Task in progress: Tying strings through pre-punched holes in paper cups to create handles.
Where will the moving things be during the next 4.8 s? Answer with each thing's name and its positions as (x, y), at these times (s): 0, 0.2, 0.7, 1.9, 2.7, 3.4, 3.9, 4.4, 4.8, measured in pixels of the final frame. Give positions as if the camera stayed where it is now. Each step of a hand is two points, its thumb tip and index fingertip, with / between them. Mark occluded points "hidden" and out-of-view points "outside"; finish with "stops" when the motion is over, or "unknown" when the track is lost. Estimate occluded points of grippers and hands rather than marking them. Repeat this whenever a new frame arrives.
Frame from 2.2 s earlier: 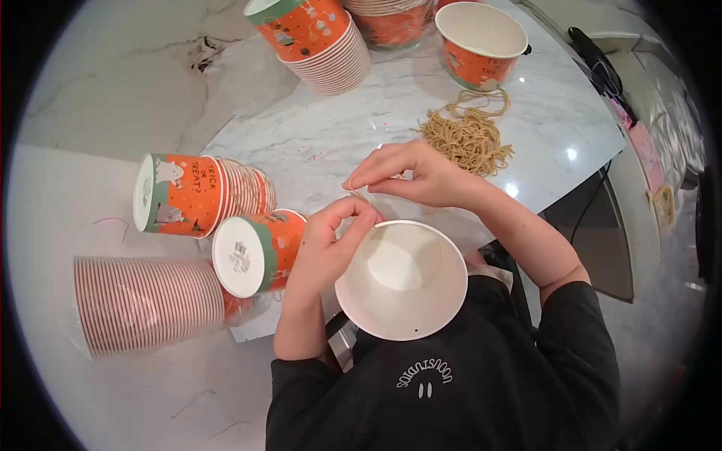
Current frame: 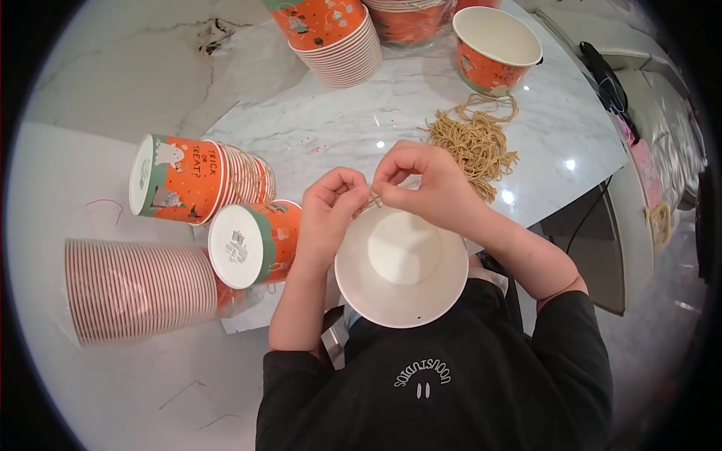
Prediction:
piece of tan twine: (373, 200) (372, 199) (368, 204) (376, 200) (370, 210) (372, 214) (374, 214) (373, 205) (374, 206)
left hand: (365, 190)/(365, 189) (360, 185)/(366, 193) (360, 185)/(368, 198) (349, 180)/(369, 189) (362, 200)/(370, 199) (361, 201)/(372, 203) (368, 206)/(375, 205) (363, 203)/(368, 200) (366, 202)/(369, 197)
right hand: (381, 194)/(382, 193) (385, 196)/(389, 192) (381, 203)/(389, 202) (389, 188)/(385, 186) (383, 207)/(386, 200) (383, 212)/(384, 207) (383, 211)/(385, 207) (381, 203)/(384, 194) (381, 202)/(387, 197)

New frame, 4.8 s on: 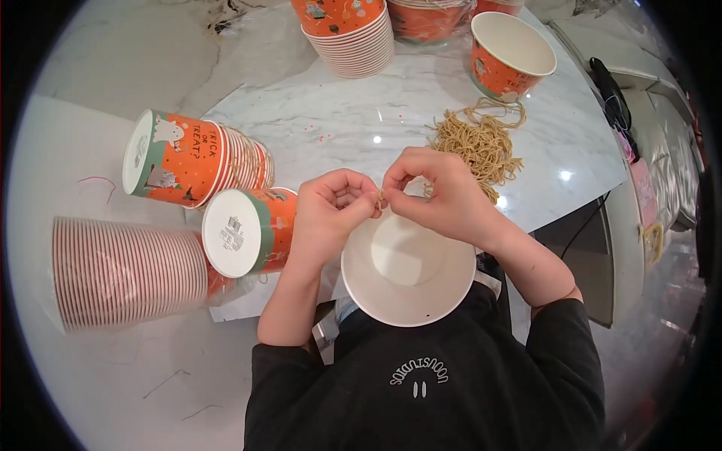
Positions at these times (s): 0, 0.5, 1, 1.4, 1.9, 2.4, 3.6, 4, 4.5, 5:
orange Halloween paper cup: (407, 263) (410, 265) (410, 265) (411, 265) (405, 253) (410, 260) (379, 237) (368, 217) stops
piece of tan twine: (380, 201) (384, 201) (372, 201) (374, 197) (375, 183) (386, 194) (437, 127) (438, 112) (409, 226) (401, 209)
left hand: (372, 197)/(374, 192) (378, 197)/(378, 194) (361, 187)/(363, 187) (360, 187)/(361, 189) (363, 177)/(364, 168) (387, 195)/(367, 178) (356, 179)/(351, 175) (331, 167)/(323, 160) (398, 241)/(403, 221) (384, 238)/(390, 206)
right hand: (389, 198)/(395, 193) (391, 199)/(396, 196) (390, 210)/(390, 203) (395, 204)/(402, 202) (388, 180)/(385, 168) (401, 184)/(384, 175) (536, 80)/(532, 71) (582, 83)/(549, 40) (428, 211)/(420, 217) (419, 211)/(419, 208)

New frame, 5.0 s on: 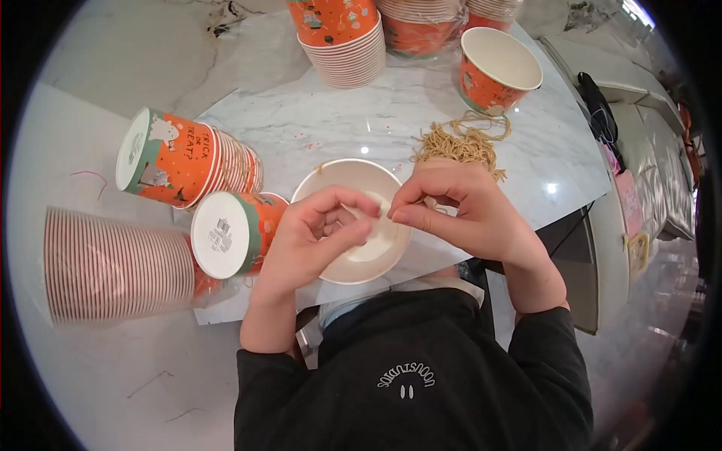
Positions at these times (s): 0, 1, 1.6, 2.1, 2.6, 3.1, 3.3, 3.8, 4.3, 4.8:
orange Halloween paper cup: (351, 222) (351, 222) (361, 198) (361, 196) (360, 197) (351, 226) (354, 232) (364, 250) (367, 249) (353, 272)
piece of tan twine: (385, 214) (372, 231) (342, 171) (365, 193) (357, 194) (383, 210) (389, 196) (382, 209) (373, 202) (344, 211)
left hand: (368, 242)/(375, 212) (366, 231)/(363, 243) (353, 228)/(362, 196) (365, 224)/(362, 181) (352, 204)/(360, 187) (363, 214)/(366, 214) (368, 216)/(369, 215) (370, 216)/(368, 209) (382, 214)/(377, 187) (325, 205)/(320, 201)
right hand: (402, 217)/(402, 214) (390, 236)/(386, 229) (443, 203)/(448, 191) (390, 205)/(381, 194) (390, 208)/(388, 199) (408, 204)/(411, 198) (420, 182)/(417, 182) (386, 217)/(378, 196) (388, 207)/(386, 197) (375, 264)/(372, 253)

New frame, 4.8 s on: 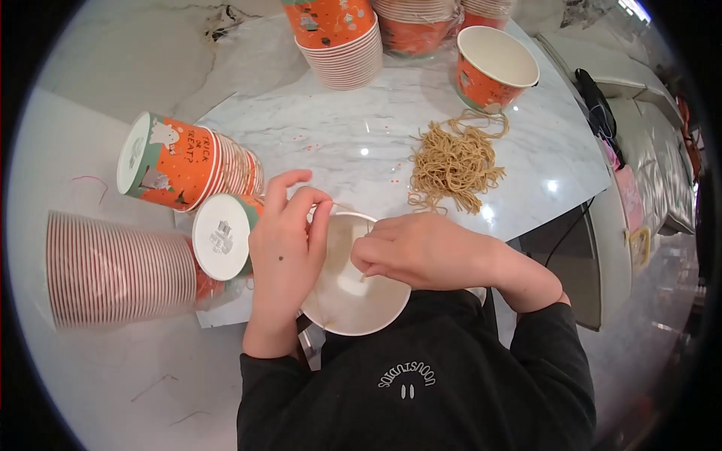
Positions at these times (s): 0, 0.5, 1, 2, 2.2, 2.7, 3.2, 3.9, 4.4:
orange Halloween paper cup: (354, 271) (394, 244) (391, 256) (388, 256) (385, 256) (385, 263) (384, 264) stops
piece of tan twine: (344, 211) (340, 213) (330, 252) (336, 268) (335, 273) (342, 276) (335, 264) (342, 260) (341, 260)
left hand: (325, 205)/(320, 202) (343, 209)/(332, 207) (346, 196)/(336, 193) (356, 213)/(350, 198) (337, 213)/(334, 203) (354, 219)/(350, 213) (353, 211)/(354, 202) (354, 203)/(355, 202) (356, 208)/(354, 208)
right hand: (376, 263)/(372, 252) (374, 218)/(376, 208) (385, 201)/(387, 194) (382, 196)/(376, 179) (389, 183)/(385, 171) (376, 210)/(371, 200) (369, 239)/(372, 219) (365, 225)/(368, 214) (370, 225)/(373, 214)

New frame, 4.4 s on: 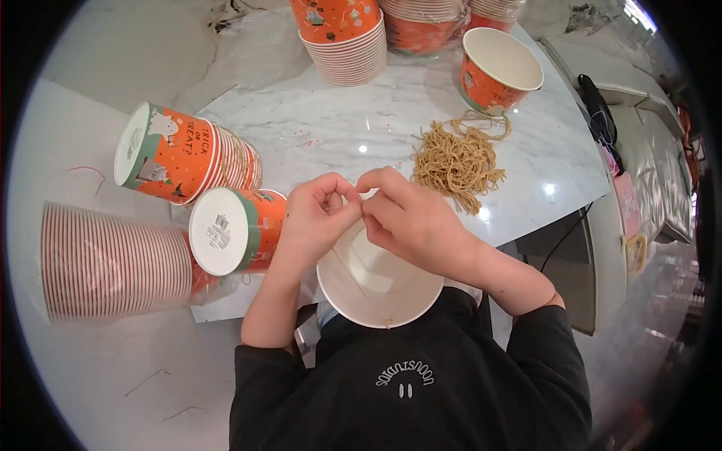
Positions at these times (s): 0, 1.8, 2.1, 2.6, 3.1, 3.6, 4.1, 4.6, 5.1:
orange Halloween paper cup: (379, 263) (373, 264) (378, 263) (377, 264) (377, 260) (361, 273) (339, 259) (348, 281) (368, 292)
piece of tan twine: (341, 257) (357, 270) (361, 267) (363, 264) (356, 257) (368, 297) (378, 300) (388, 304) (399, 307)
left hand: (357, 205)/(355, 205) (368, 192)/(366, 183) (371, 194)/(369, 186) (374, 199)/(370, 197) (361, 196)/(356, 196) (373, 239)/(375, 233) (377, 301)/(372, 321) (407, 309)/(410, 329) (423, 385)/(417, 382)
right hand: (372, 223)/(375, 211) (387, 193)/(383, 184) (395, 186)/(391, 184) (393, 197)/(388, 190) (393, 197)/(390, 189) (383, 225)/(376, 210) (379, 242)/(371, 224) (382, 297)/(350, 273) (392, 236)/(362, 226)

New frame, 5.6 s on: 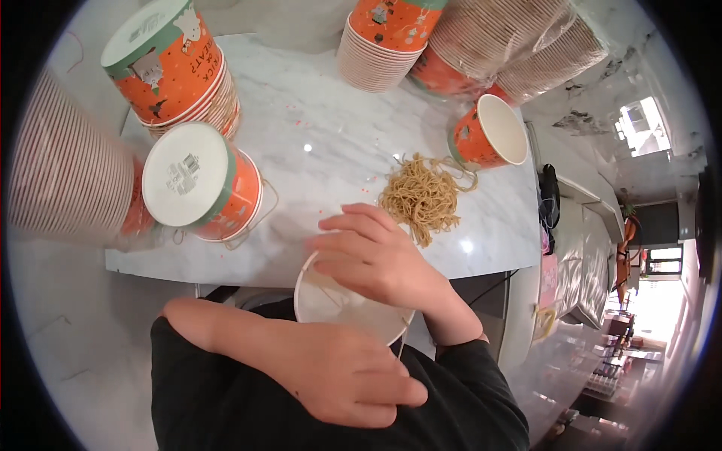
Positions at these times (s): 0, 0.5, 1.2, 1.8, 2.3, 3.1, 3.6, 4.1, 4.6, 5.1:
orange Halloween paper cup: (352, 295) (351, 300) (314, 330) (190, 144) (223, 159) stops
piece of tan twine: (402, 338) (393, 352) (300, 389) hidden hidden hidden hidden hidden hidden hidden
orange Halloween paper cup: (489, 133) (489, 133) (489, 133) (489, 133) (489, 133) (321, 137) (339, 129) stops
piece of tan twine: hidden hidden hidden hidden hidden hidden hidden (412, 188) (402, 212) (396, 217)
left hand: (380, 405)/(373, 399) (378, 428)/(381, 421) outside (192, 278)/(189, 277) (211, 220)/(167, 191) (328, 193)/(341, 176) (385, 196)/(389, 157) (403, 198)/(406, 182) (399, 224)/(397, 215) (399, 220)/(402, 206)
right hand: (336, 275)/(325, 270) (337, 291)/(312, 285) (342, 245)/(312, 254) (204, 240)/(163, 162) (325, 149)/(336, 111) (410, 165)/(410, 151) (416, 179)/(418, 172) (425, 196)/(422, 182) (415, 221)/(412, 208) (410, 219)/(410, 210)

